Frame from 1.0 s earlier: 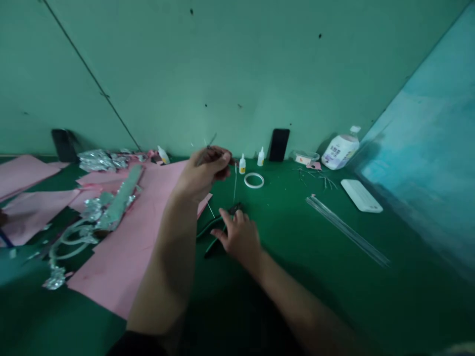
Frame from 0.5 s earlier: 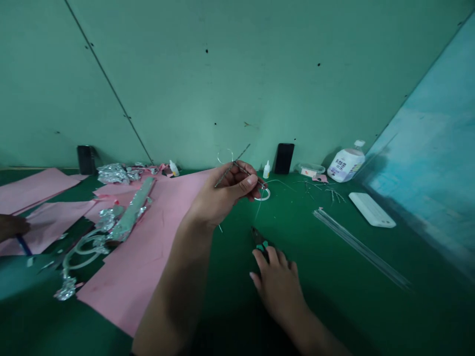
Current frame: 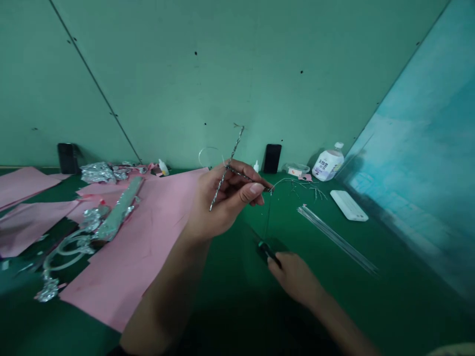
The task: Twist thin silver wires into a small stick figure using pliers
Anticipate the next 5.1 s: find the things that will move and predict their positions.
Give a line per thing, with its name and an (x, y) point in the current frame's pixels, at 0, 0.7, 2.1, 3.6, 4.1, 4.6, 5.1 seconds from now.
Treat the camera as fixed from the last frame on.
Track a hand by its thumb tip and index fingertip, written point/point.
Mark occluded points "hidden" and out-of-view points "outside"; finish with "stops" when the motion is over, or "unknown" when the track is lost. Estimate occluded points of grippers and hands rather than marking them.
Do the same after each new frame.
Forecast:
twisted silver wire figure: (245, 177) (257, 185) (261, 197) (260, 204) (261, 204) (260, 204) (264, 203)
green and black pliers: (267, 252) (317, 260) (313, 269) (308, 276) (309, 275) (310, 274) (317, 277)
left hand: (264, 188)/(258, 182) (272, 189)/(266, 195) (278, 207)/(273, 211) (269, 212)/(265, 219) (268, 210)/(266, 218) (270, 210)/(266, 217) (275, 210)/(269, 220)
right hand: (268, 261)/(273, 274) (335, 301)/(314, 292) (341, 317)/(320, 315) (349, 328)/(319, 298) (349, 325)/(324, 302) (343, 313)/(330, 306) (359, 326)/(332, 305)

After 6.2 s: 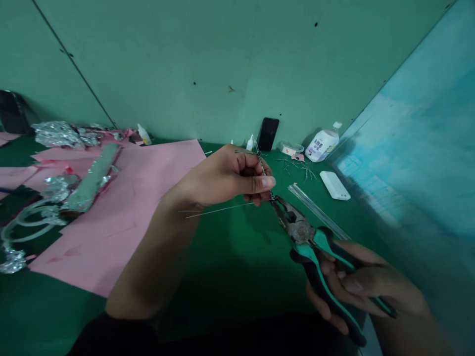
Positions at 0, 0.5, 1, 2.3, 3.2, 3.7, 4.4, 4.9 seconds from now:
twisted silver wire figure: (265, 175) (265, 174) (265, 176) (279, 164) (292, 174) (294, 175) (293, 181) (282, 172)
green and black pliers: (314, 248) (316, 248) (318, 247) (294, 227) stops
left hand: (274, 184)/(270, 190) (275, 182)/(269, 193) (280, 185)/(271, 195) (293, 172)/(287, 173) (318, 178)/(298, 176) (312, 175)/(299, 175) (303, 183)/(303, 183) (295, 172)/(288, 171)
right hand: (346, 283)/(327, 273) (360, 283)/(331, 271) (364, 280)/(332, 268) (314, 197)/(319, 185) (308, 194)/(306, 199) (308, 189)/(302, 189) (307, 185)/(298, 180) (302, 188)/(298, 175)

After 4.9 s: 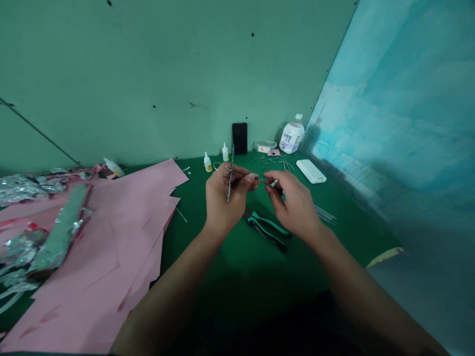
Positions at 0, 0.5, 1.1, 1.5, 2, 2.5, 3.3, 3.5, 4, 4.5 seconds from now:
twisted silver wire figure: (246, 177) (247, 179) (250, 180) (251, 179) (259, 180) (263, 183) (259, 182) (263, 185) (280, 200) (283, 187)
left hand: (256, 175)/(249, 176) (256, 175)/(249, 176) (259, 176)/(250, 177) (261, 177)/(253, 178) (268, 179)/(258, 179) (271, 181)/(263, 183) (268, 180)/(266, 182) (271, 187)/(273, 186) (280, 194)/(289, 215) (264, 184)/(288, 191)
right hand: (269, 187)/(262, 176) (268, 191)/(265, 185) (268, 188)/(264, 183) (269, 178)/(266, 184) (276, 175)/(281, 183) (280, 189)/(277, 180) (272, 183)/(273, 195) (274, 181)/(273, 184) (288, 194)/(287, 190) (296, 180)/(298, 177)

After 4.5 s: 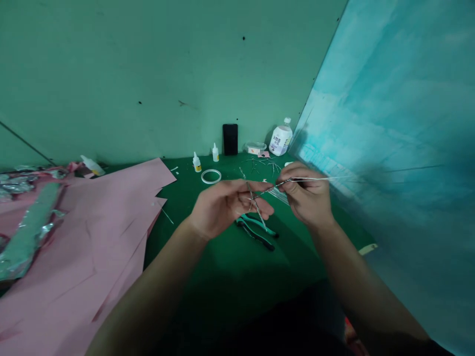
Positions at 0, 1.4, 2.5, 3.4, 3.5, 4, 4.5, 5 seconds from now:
left hand: (249, 185)/(273, 193) (252, 195)/(263, 189) (261, 192)/(260, 199) (255, 175)/(266, 209) (259, 180)/(267, 203) (267, 193)/(263, 208) (260, 198)/(265, 192) (260, 178)/(268, 209)
right hand: (281, 183)/(282, 179) (269, 180)/(269, 190) (274, 182)/(278, 201) (288, 187)/(289, 190) (283, 190)/(284, 193) (279, 193)/(280, 196) (274, 182)/(278, 199) (284, 192)/(283, 195)

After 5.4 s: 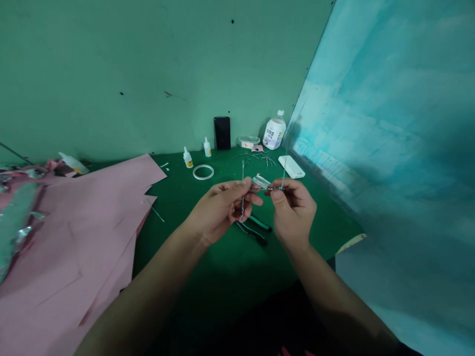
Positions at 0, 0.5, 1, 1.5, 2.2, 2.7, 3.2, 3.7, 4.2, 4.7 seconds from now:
left hand: (254, 178)/(259, 192) (252, 180)/(259, 191) (243, 184)/(250, 181) (247, 202)/(254, 178) (252, 182)/(254, 217) (257, 186)/(257, 201) (248, 189)/(248, 187) (248, 192)/(249, 190) (248, 192)/(250, 163) (252, 177)/(257, 202)
right hand: (271, 189)/(273, 186) (274, 186)/(272, 193) (269, 187)/(264, 185) (272, 179)/(270, 186) (274, 189)/(274, 190) (274, 184)/(273, 190) (272, 176)/(270, 188) (271, 175)/(267, 185) (279, 172)/(280, 189) (278, 177)/(273, 182)

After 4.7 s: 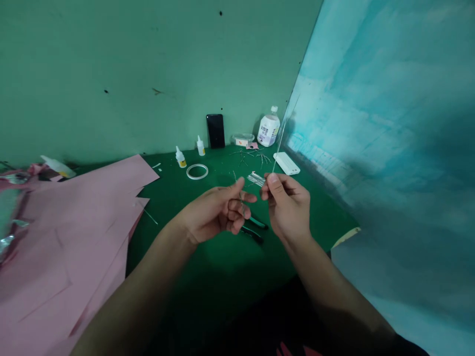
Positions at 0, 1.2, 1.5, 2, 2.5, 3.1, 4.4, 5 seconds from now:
twisted silver wire figure: (257, 189) (250, 185) (256, 176) (248, 185) (249, 184) (250, 183) (250, 186) (249, 187)
left hand: (245, 175)/(251, 200) (238, 190)/(243, 184) (216, 165)/(235, 167) (237, 180)/(238, 197) (242, 180)/(240, 200) (239, 188)/(235, 193) (247, 183)/(242, 193) (238, 185)/(239, 187)
right hand: (271, 174)/(266, 180) (259, 172)/(260, 187) (276, 170)/(268, 177) (261, 182)/(260, 176) (260, 177)/(259, 186) (258, 172)/(261, 183) (263, 178)/(262, 190) (259, 176)/(261, 187)

